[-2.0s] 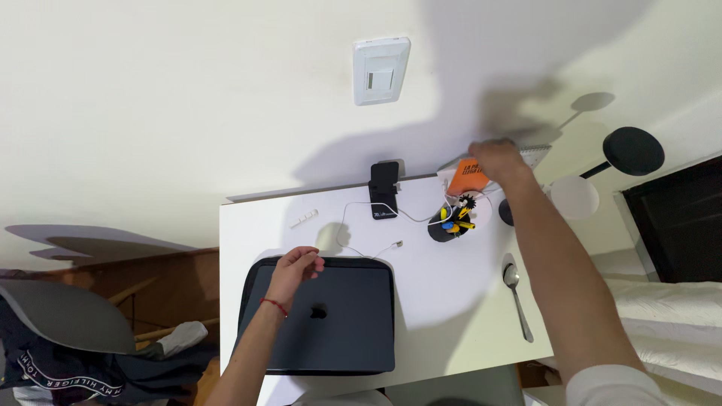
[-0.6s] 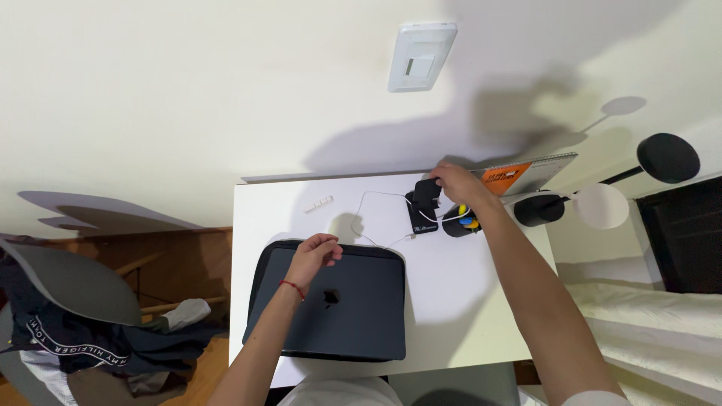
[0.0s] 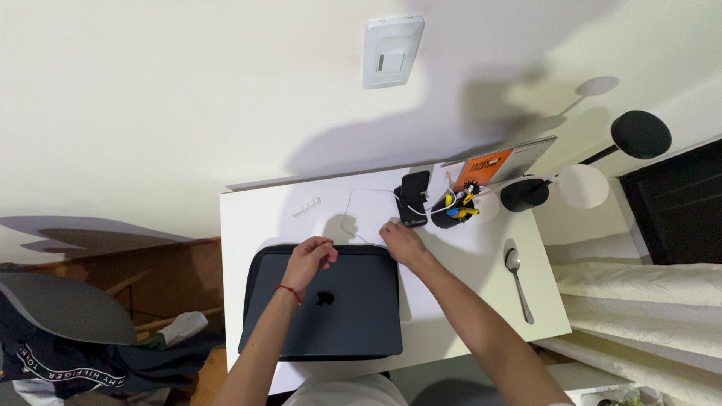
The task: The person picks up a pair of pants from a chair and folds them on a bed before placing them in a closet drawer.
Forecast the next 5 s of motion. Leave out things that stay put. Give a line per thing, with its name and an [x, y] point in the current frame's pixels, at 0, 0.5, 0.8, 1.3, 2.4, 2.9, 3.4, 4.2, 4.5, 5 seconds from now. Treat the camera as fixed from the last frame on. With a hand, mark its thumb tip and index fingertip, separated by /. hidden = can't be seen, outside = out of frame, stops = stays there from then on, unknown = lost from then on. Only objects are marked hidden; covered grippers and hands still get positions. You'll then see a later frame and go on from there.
white charging cable: [363, 192] [439, 218] [524, 103] [561, 54] [401, 200] [411, 214] [418, 185] [449, 139] [438, 147] [440, 163]
left hand: [327, 245]/[333, 244] [345, 241]/[350, 240] [361, 242]/[366, 242] [391, 234]/[392, 231] [382, 253]/[382, 254] [381, 262]/[381, 262] [378, 261]/[378, 262] [371, 261]/[371, 263] [366, 257]/[368, 259] [368, 237]/[371, 241]
right hand: [393, 243]/[387, 236] [473, 181]/[468, 175] [640, 156]/[625, 152] [654, 96]/[658, 77] [458, 214]/[452, 205] [444, 219]/[444, 213] [447, 188]/[447, 182] [432, 168]/[436, 160] [445, 174]/[431, 163] [545, 146]/[560, 129]

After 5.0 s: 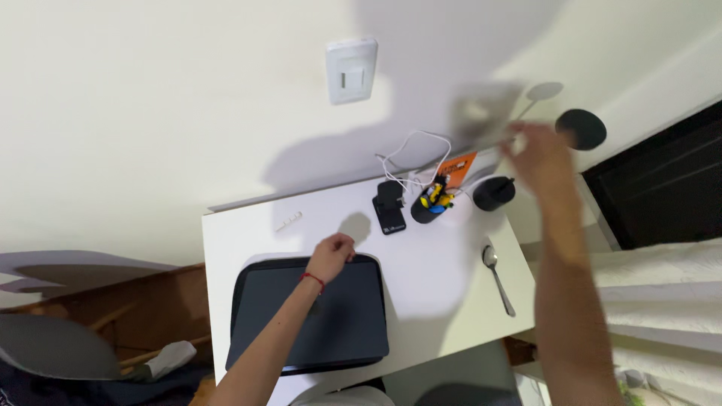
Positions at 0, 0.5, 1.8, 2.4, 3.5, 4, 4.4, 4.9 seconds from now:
small white plastic strip: [289, 221] [289, 221] [289, 221] [289, 221] [289, 221] [301, 231] [319, 254] [416, 250]
left hand: [349, 244]/[353, 247] [356, 242]/[359, 246] [362, 250]/[362, 252] [360, 245]/[361, 250] [279, 260]/[280, 260] [261, 273]/[265, 274] [312, 267]/[307, 242] [409, 272]/[398, 274]
right hand: [500, 144]/[512, 128] [537, 143]/[564, 106] [543, 156]/[578, 131] [554, 146]/[591, 125] [311, 229]/[297, 212] [318, 237]/[318, 228] [337, 259]/[335, 249] [416, 256]/[411, 251]

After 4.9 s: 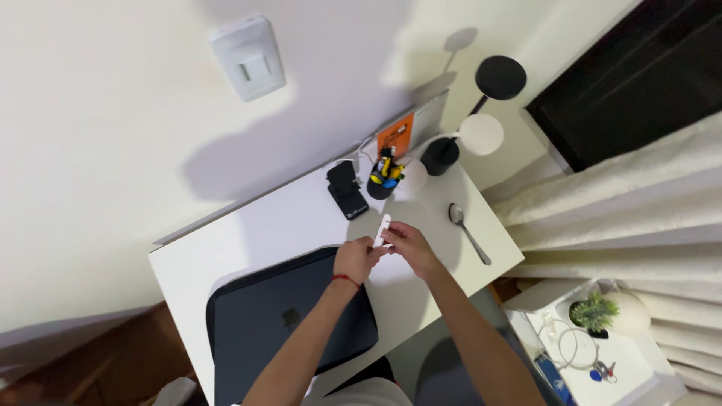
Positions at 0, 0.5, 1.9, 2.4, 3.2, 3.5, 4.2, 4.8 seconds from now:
dark gray desk chair: [451, 359] [451, 359] [451, 359] [451, 359] [451, 359] [451, 359] [451, 359] outside
left hand: [383, 251]/[373, 256] [380, 263]/[376, 264] [407, 337]/[407, 329] outside outside outside outside outside
right hand: [386, 233]/[380, 229] [461, 192]/[465, 192] [468, 304]/[472, 292] outside outside outside outside outside

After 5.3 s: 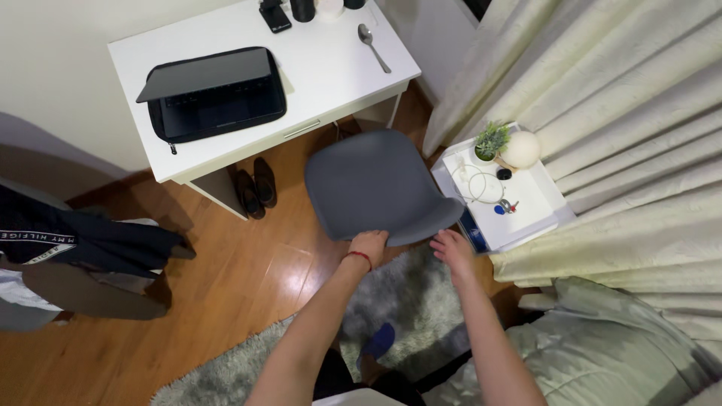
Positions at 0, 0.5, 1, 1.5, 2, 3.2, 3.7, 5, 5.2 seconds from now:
dark gray desk chair: [378, 189] [353, 191] [323, 175] [321, 164] [311, 154] [311, 154] [311, 154] hidden hidden
navy shorts with lettered waistband: [39, 231] [39, 231] [39, 231] [39, 231] [39, 231] [39, 231] [39, 231] outside outside
left hand: [385, 244]/[385, 238] [333, 242]/[337, 241] [298, 199]/[304, 198] [285, 169]/[289, 170] [278, 194]/[263, 172] [99, 308]/[90, 303] [35, 325]/[31, 322] outside outside
right hand: [443, 232]/[440, 231] [397, 228]/[393, 228] [359, 183]/[357, 185] [347, 153]/[344, 157] [333, 173]/[339, 167] [98, 304]/[95, 305] [25, 318]/[27, 312] outside outside

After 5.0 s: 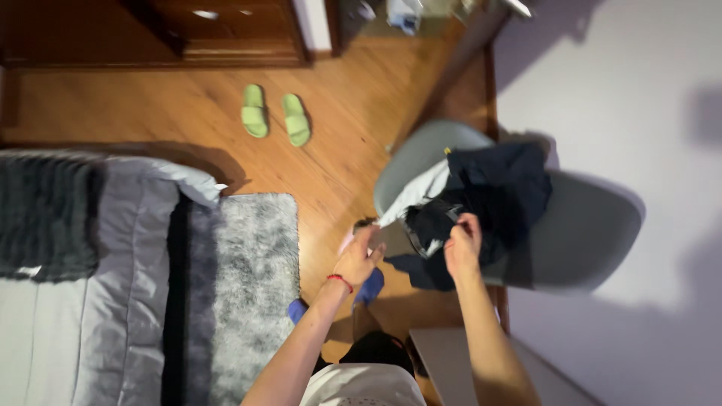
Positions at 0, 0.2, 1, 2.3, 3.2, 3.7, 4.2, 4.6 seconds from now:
navy shorts with lettered waistband: [434, 226] [362, 220] [169, 291] [104, 241] [104, 234] [130, 317] [122, 277] [157, 290]
left hand: [382, 248]/[378, 228] [352, 233]/[319, 193] [121, 302]/[125, 276] [27, 307]/[1, 312] [144, 300]/[138, 294] [25, 313]/[39, 306] outside outside
right hand: [451, 228]/[459, 222] [407, 231]/[405, 215] [170, 276]/[156, 256] [114, 226]/[109, 232] [3, 281]/outside [191, 241]/[198, 226] [135, 260]/[108, 235] [89, 267]/[88, 258]

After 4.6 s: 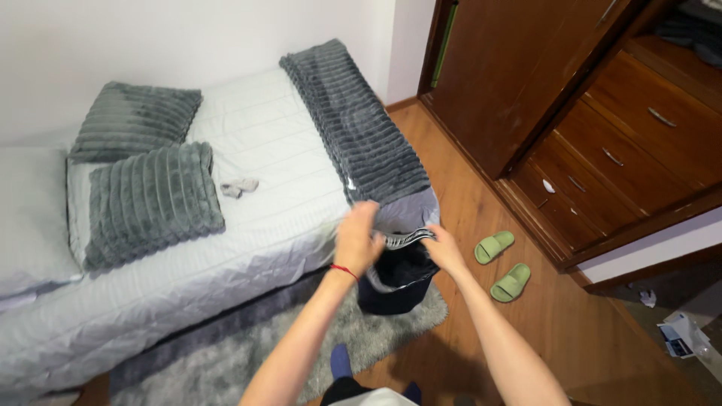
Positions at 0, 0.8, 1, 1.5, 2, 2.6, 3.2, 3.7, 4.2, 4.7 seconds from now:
navy shorts with lettered waistband: [397, 273] [366, 203] [370, 187] [371, 168] [401, 111] [375, 148] [371, 154] [377, 150] [370, 144] [369, 146]
left hand: [377, 234]/[374, 207] [302, 176]/[308, 173] [300, 154]/[306, 154] [322, 122]/[320, 128] [349, 74]/[355, 70] [347, 175]/[351, 173] [381, 199]/[377, 194] [372, 190]/[372, 187] [349, 170]/[344, 161] [340, 152]/[335, 143]
right hand: [422, 236]/[421, 230] [428, 171]/[423, 168] [434, 153]/[430, 147] [440, 135]/[437, 132] [444, 117]/[441, 114] [393, 197]/[399, 197] [426, 177]/[428, 181] [437, 167]/[441, 170] [400, 164]/[398, 160] [376, 132]/[364, 125]

